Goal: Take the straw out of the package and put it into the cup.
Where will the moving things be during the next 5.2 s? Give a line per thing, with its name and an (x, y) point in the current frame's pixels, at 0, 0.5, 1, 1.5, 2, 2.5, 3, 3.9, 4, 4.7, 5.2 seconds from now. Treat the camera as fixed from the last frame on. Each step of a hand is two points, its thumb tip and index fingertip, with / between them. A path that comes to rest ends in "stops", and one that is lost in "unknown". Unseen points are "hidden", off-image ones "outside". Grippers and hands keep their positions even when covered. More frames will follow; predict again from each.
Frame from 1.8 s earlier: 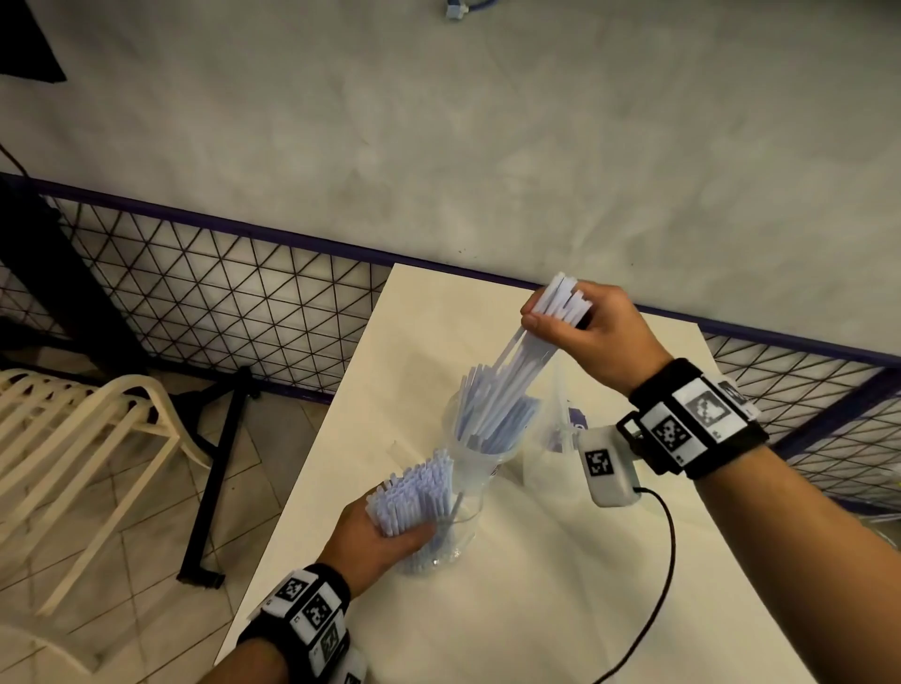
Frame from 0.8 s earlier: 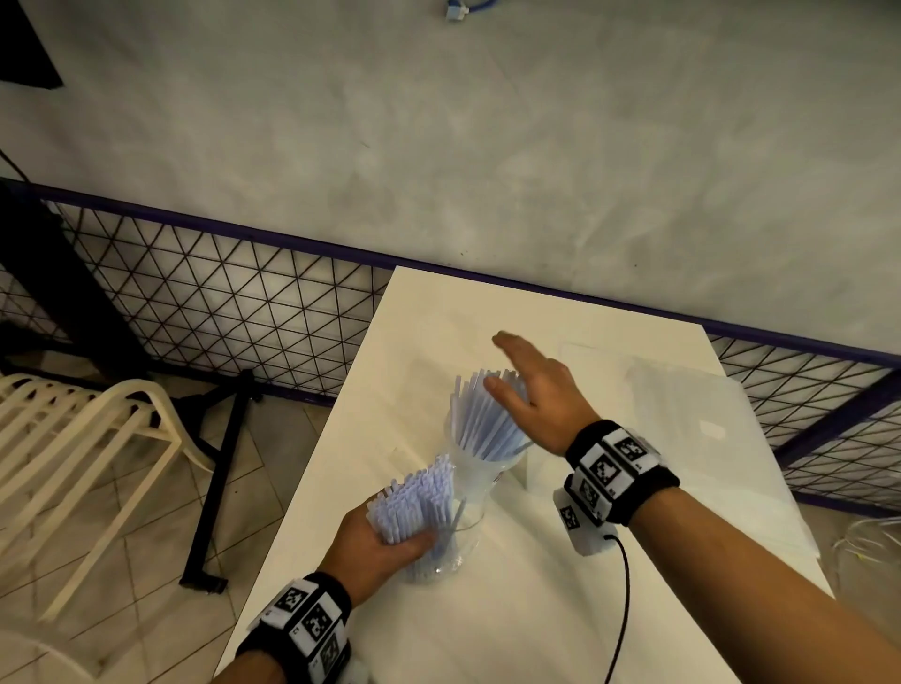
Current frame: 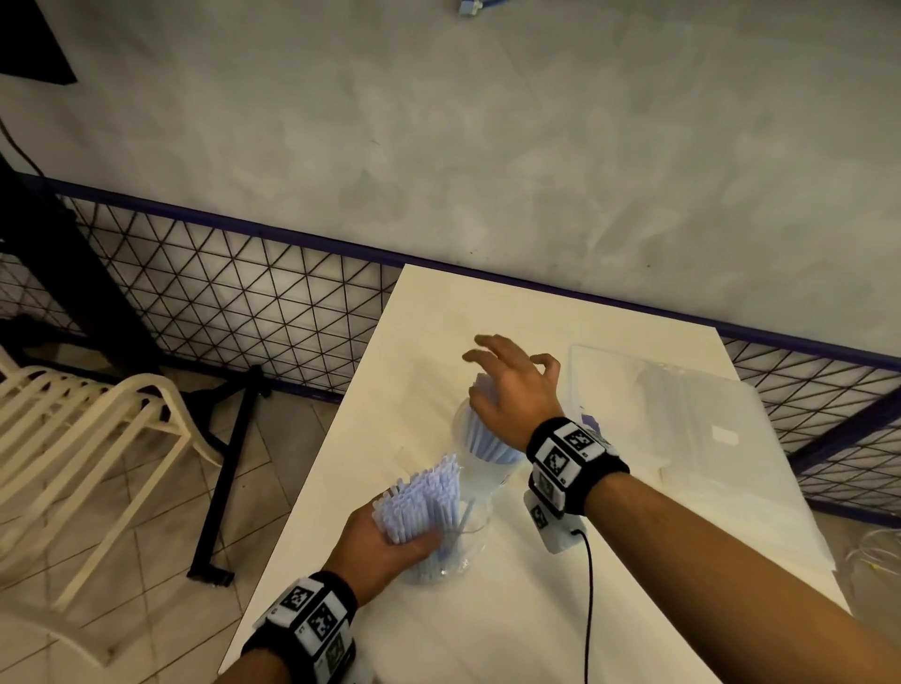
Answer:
clear plastic straw bag: (449, 550) (448, 561) (457, 565) (458, 567) (460, 571) (460, 567) (459, 558) (457, 554) stops
large bundle of wrapped straws: (421, 506) (428, 511) (427, 517) (432, 521) (433, 526) (431, 520) (425, 512) stops
handful of wrapped straws: hidden hidden (485, 502) (491, 505) (499, 507) (498, 499) (523, 435) hidden hidden hidden hidden
left hand: (438, 539)/(424, 494) (446, 539)/(434, 505) (447, 548)/(438, 505) (448, 551)/(439, 508) (452, 555)/(442, 512) (449, 551)/(439, 507) (441, 540)/(431, 509) (441, 540)/(430, 507) (441, 541)/(428, 506) (439, 541)/(429, 503) (437, 536)/(429, 498)
right hand: (479, 387)/(466, 361) (463, 525)/(449, 441) (467, 523)/(471, 473) (473, 520)/(469, 501) (479, 522)/(477, 516) (476, 501)/(478, 496) (507, 423)/(517, 417) (496, 398)/(519, 342) (497, 391)/(532, 320) (449, 404)/(474, 330) (465, 405)/(452, 378)

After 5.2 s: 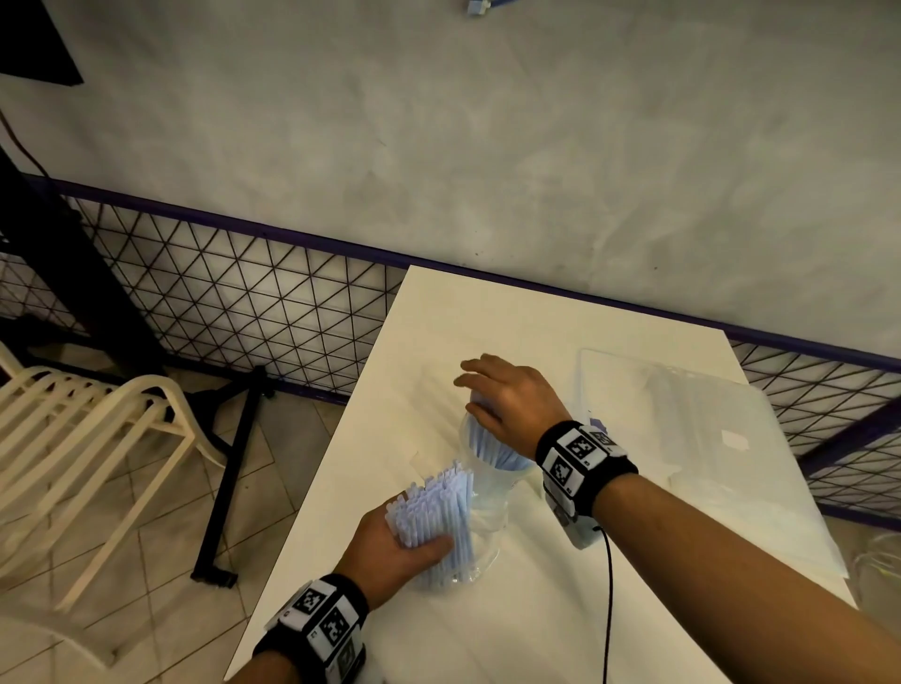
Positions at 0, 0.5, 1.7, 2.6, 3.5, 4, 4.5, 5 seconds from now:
clear plastic straw bag: (463, 556) (466, 556) (471, 583) (463, 582) (469, 561) stops
handful of wrapped straws: hidden hidden (493, 528) (501, 517) (546, 372) hidden hidden hidden
left hand: (445, 543)/(437, 505) (453, 541)/(440, 508) (470, 564)/(461, 518) (465, 546)/(455, 511) (459, 547)/(448, 516) stops
right hand: (473, 409)/(460, 383) (469, 474)/(449, 422) (465, 540)/(463, 525) (477, 526)/(481, 513) (524, 365)/(527, 362) (501, 402)/(536, 319) (461, 443)/(477, 364) (478, 407)/(467, 376)

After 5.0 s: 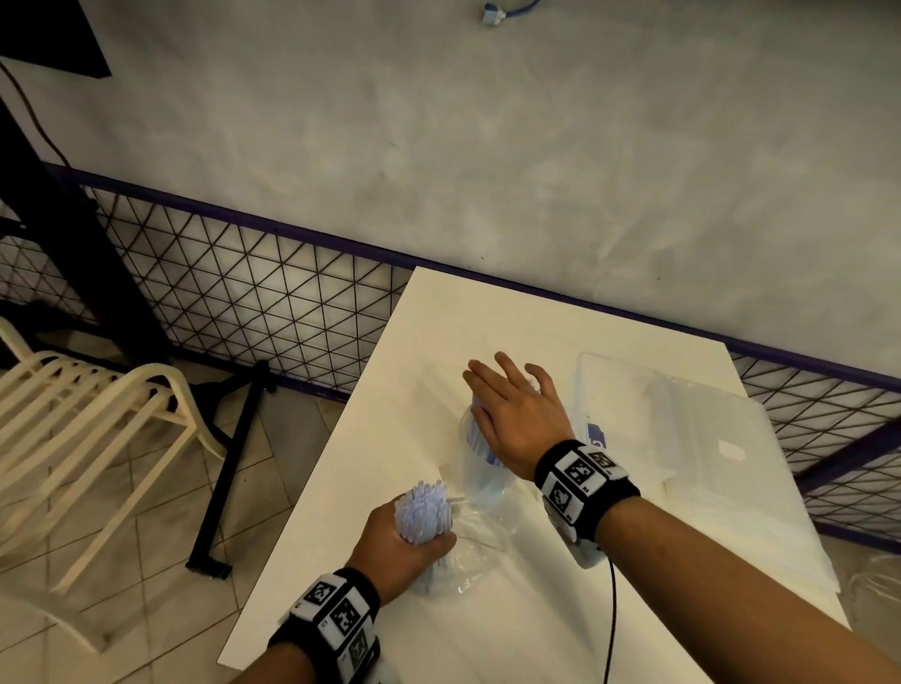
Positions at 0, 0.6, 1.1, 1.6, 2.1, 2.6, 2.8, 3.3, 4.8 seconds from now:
clear plastic straw bag: (465, 556) (455, 580) (459, 578) (456, 579) (459, 578) (464, 557) (465, 554) (464, 556) (455, 576)
handful of wrapped straws: hidden hidden (466, 510) (480, 515) (491, 517) (543, 415) (561, 373) hidden hidden
left hand: (453, 541)/(441, 514) (461, 544)/(453, 513) (465, 538)/(462, 506) (462, 542)/(453, 517) (455, 538)/(449, 521) (449, 533)/(447, 517) (452, 537)/(447, 518) (453, 537)/(445, 521) (458, 531)/(456, 516)
right hand: (478, 404)/(468, 374) (441, 543)/(433, 479) (448, 527)/(460, 514) (463, 526)/(460, 516) (467, 530)/(466, 520) (538, 393)/(544, 393) (553, 349)/(559, 352) (502, 417)/(522, 354) (449, 528)/(421, 476)

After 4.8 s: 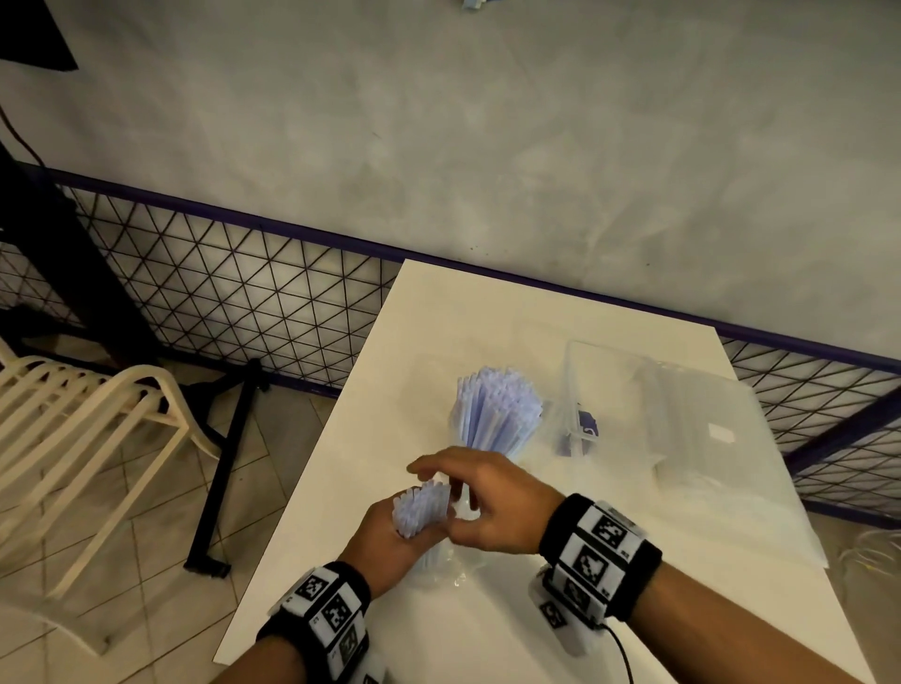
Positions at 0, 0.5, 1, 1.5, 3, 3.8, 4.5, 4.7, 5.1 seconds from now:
clear plastic straw bag: (448, 567) (451, 567) (450, 566) (452, 567) (461, 545) (460, 541) (453, 556) (455, 562) (456, 566)
handful of wrapped straws: hidden (452, 500) (463, 497) (479, 498) hidden hidden hidden hidden hidden
right hand: (440, 520)/(410, 469) (434, 518)/(433, 498) (449, 515)/(439, 499) (439, 508)/(458, 510) (454, 429)/(452, 382) (463, 391)/(457, 378) (447, 445)/(423, 415) (439, 477)/(419, 444) (434, 502)/(435, 484)

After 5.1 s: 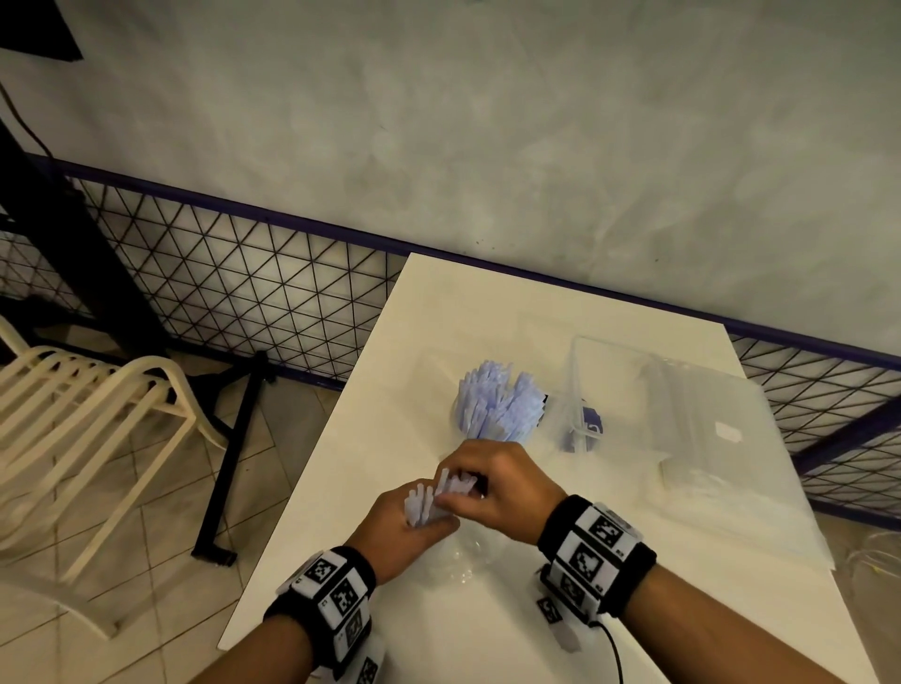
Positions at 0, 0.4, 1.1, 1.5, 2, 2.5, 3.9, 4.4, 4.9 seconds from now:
clear plastic straw bag: (458, 560) (456, 559) (456, 550) (463, 548) (460, 548) (457, 545) (452, 582) (452, 588) (472, 554)
large bundle of wrapped straws: (420, 505) (418, 503) (417, 503) (420, 503) (419, 506) (419, 505) (432, 509) (438, 516) (462, 487)
handful of wrapped straws: (453, 487) (458, 489) (503, 423) (533, 357) hidden hidden hidden hidden hidden
left hand: (459, 519)/(455, 499) (458, 508)/(459, 486) (448, 516)/(454, 496) (446, 514)/(458, 496) (455, 512)/(467, 494) (450, 510)/(464, 492) (456, 523)/(464, 509) (457, 550)/(434, 477) (452, 542)/(445, 508)
right hand: (436, 496)/(437, 479) (437, 511)/(437, 458) (493, 407)/(500, 409) (529, 329)/(541, 341) (485, 398)/(521, 311) (452, 413)/(469, 343) (416, 539)/(410, 490) (419, 535)/(417, 524) (451, 481)/(457, 483)

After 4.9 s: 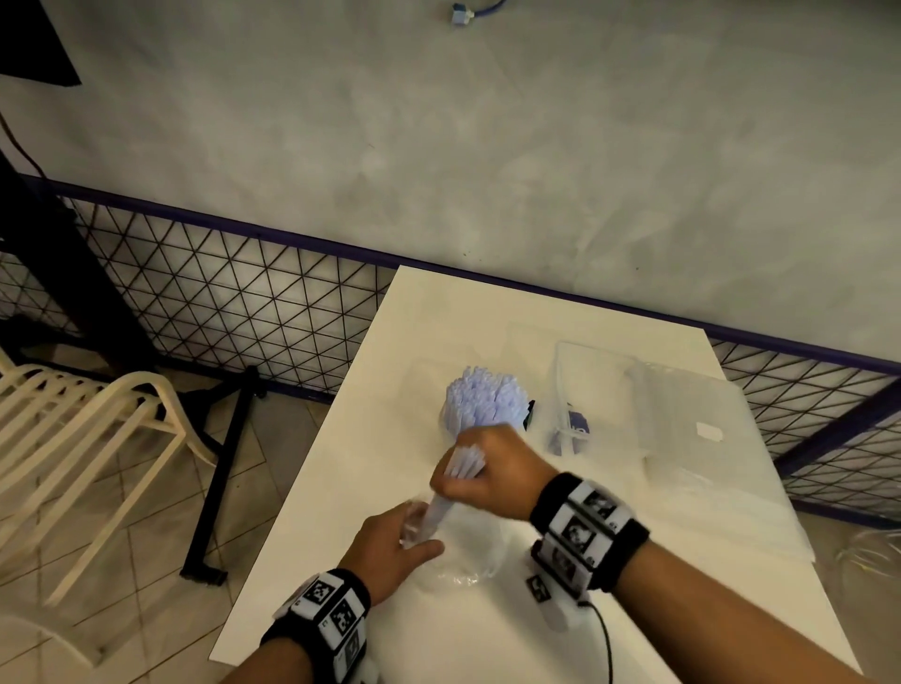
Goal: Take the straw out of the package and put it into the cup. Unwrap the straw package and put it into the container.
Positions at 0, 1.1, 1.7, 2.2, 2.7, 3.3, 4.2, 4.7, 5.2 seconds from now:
clear plastic straw bag: (460, 550) (451, 540) (451, 540) (451, 540) (451, 540) hidden hidden hidden (710, 633)

